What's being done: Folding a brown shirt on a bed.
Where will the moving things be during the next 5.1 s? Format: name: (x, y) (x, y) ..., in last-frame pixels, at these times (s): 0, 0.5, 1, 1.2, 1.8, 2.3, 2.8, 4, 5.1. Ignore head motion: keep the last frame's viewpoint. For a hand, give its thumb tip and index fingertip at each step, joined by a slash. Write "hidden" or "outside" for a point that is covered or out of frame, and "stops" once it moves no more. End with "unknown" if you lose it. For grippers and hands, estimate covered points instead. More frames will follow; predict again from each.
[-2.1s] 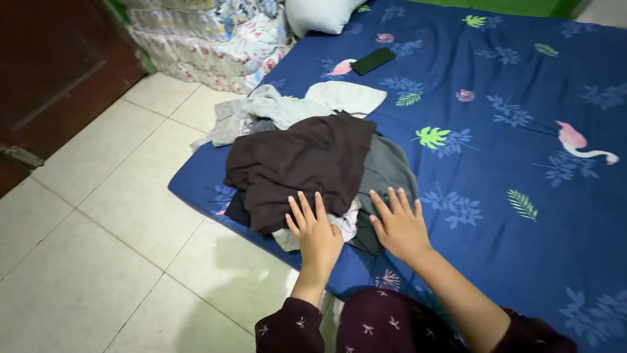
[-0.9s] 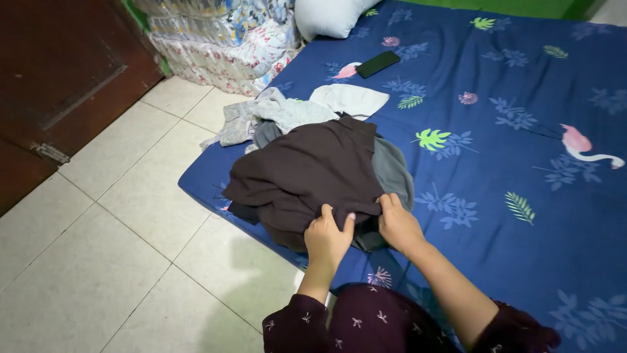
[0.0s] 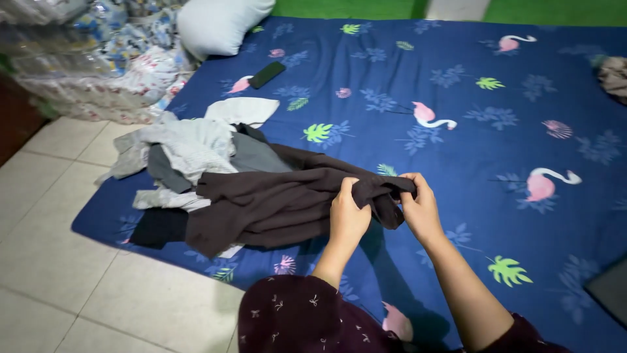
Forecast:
dark brown long-sleeved shirt: (299, 201) (352, 202) (406, 210) (438, 218) (478, 233) (465, 222) (472, 226) (494, 229) (454, 232)
left hand: (365, 197)/(360, 183) (421, 202)/(416, 185) (499, 205)/(498, 183) (551, 218)/(550, 191) (586, 252)/(559, 182) (454, 274)/(418, 220) (439, 262)/(428, 242) (459, 244)/(451, 234) (470, 282)/(433, 226)
right hand: (401, 186)/(398, 180) (459, 192)/(455, 184) (544, 199)/(542, 188) (600, 212)/(604, 199) outside (474, 248)/(506, 204) (486, 248)/(532, 231) (509, 250)/(532, 241) (479, 258)/(506, 240)

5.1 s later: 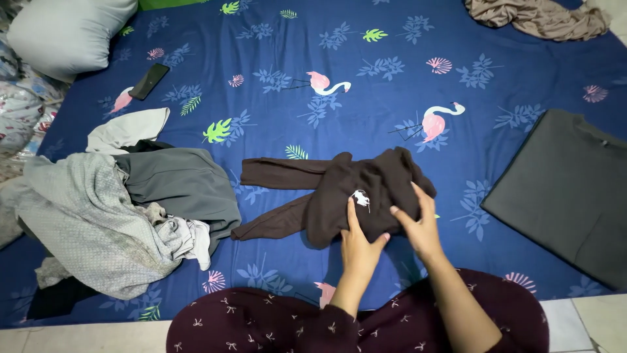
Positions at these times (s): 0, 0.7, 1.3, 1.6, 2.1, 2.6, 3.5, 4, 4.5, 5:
dark brown long-sleeved shirt: (364, 196) (363, 181) (334, 196) (326, 184) (324, 180) (330, 189) (330, 188) (331, 186) (330, 193) (340, 201)
left hand: (389, 238)/(344, 197) (352, 192)/(339, 175) (323, 190)/(298, 169) (319, 209)/(304, 185) (341, 222)/(332, 201) (327, 239)/(316, 224) (336, 238)/(307, 215) (330, 201)/(322, 190) (325, 187)/(321, 190) (340, 192)/(344, 198)
right hand: (395, 211)/(413, 186) (387, 177)/(406, 151) (352, 162)/(363, 153) (357, 180)/(357, 167) (350, 227)/(351, 210) (382, 215)/(380, 210) (345, 222)/(347, 206) (352, 207)/(351, 197) (359, 196)/(359, 183) (338, 230)/(346, 199)

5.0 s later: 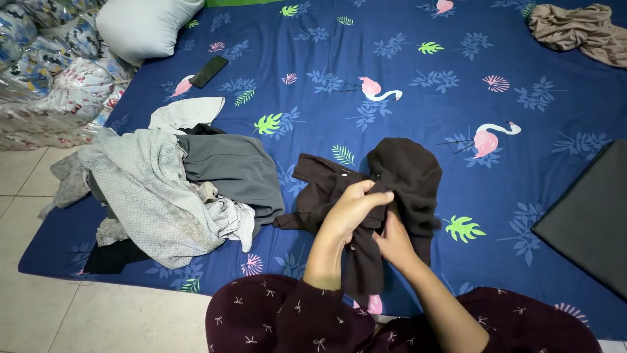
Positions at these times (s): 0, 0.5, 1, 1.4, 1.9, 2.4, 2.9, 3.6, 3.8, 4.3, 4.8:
dark brown long-sleeved shirt: (380, 201) (377, 201) (375, 204) (375, 206) (373, 210) (377, 213) (375, 218) (367, 213) stops
left hand: (386, 191)/(389, 197) (372, 194)/(370, 185) (349, 205)/(342, 174) (363, 203)/(345, 190) (384, 232)/(369, 227) (363, 258)/(351, 234) (370, 236)/(353, 201) (343, 194)/(342, 202) (329, 190)/(343, 198) (352, 199)/(353, 195) (351, 236)/(349, 215)
right hand: (371, 229)/(383, 201) (364, 218)/(367, 190) (373, 228)/(378, 198) (379, 213)/(382, 213) (390, 187)/(390, 206) (413, 166)/(404, 178) (407, 171)/(390, 184) (380, 213)/(374, 208) (366, 223)/(365, 217) (357, 229)/(360, 218) (402, 177)/(401, 179)

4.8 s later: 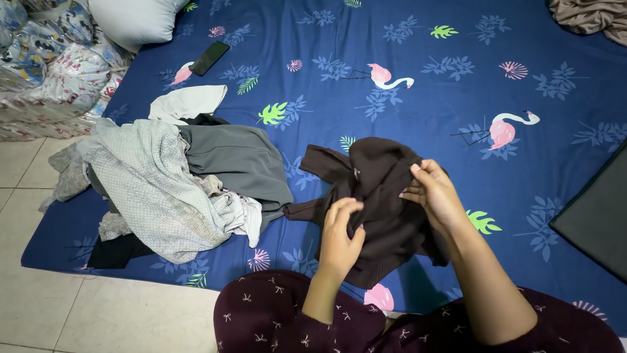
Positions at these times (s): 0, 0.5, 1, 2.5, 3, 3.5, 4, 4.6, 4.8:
left hand: (361, 228)/(359, 207) (350, 233)/(333, 234) (367, 218)/(369, 199) (368, 187)/(352, 193) (356, 182)/(363, 186) (331, 182)/(321, 181) (384, 227)/(371, 219) (384, 207)/(370, 218) (375, 206)/(369, 211)
right hand: (414, 167)/(413, 169) (449, 149)/(449, 151) (443, 168)/(419, 167) (433, 177)/(440, 168) (394, 202)/(393, 201) (448, 180)/(428, 174) (436, 180)/(424, 178) (426, 185)/(434, 174) (418, 204)/(424, 192)

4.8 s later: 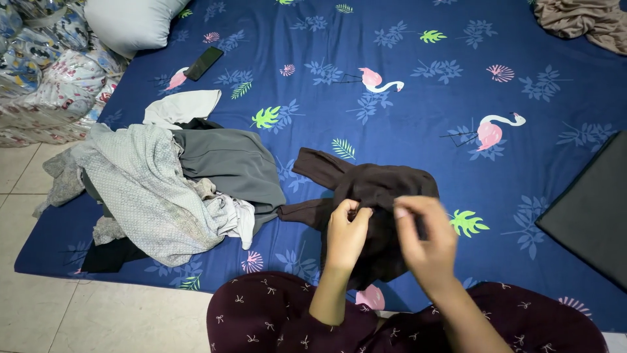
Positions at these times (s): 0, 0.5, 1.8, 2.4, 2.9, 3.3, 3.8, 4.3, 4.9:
dark brown long-sleeved shirt: (380, 216) (381, 212) (375, 211) (370, 208) (368, 204) (369, 207) (376, 209) stops
left hand: (368, 210)/(363, 215) (367, 223)/(367, 207) (381, 222)/(369, 209) (362, 225)/(357, 221) (360, 221)/(359, 217) (359, 220)/(353, 217) (350, 222)/(342, 217) (385, 229)/(364, 215) (356, 216)/(362, 217)
right hand: (409, 208)/(415, 196) (375, 220)/(380, 197) (391, 210)/(395, 186) (388, 218)/(380, 211) (383, 217)/(381, 204) (387, 212)/(385, 197) (439, 188)/(435, 190) (411, 204)/(408, 198) (389, 231)/(381, 224)

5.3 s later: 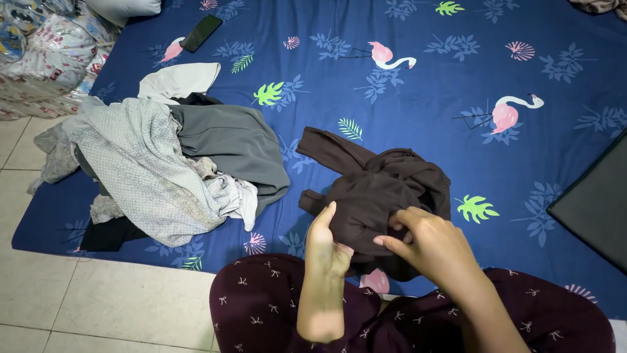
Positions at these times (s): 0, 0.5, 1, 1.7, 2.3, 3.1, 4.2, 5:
left hand: (331, 203)/(347, 196) (341, 197)/(365, 195) (334, 201)/(346, 195) (390, 224)/(392, 189) (362, 206)/(361, 202) (320, 199)/(323, 198) (337, 206)/(342, 200) (363, 220)/(360, 206)
right hand: (375, 242)/(397, 229) (388, 245)/(386, 222) (421, 221)/(417, 200) (425, 216)/(428, 191) (424, 210)/(427, 198) (430, 217)/(418, 212) (382, 241)/(378, 214) (406, 198)/(404, 189)

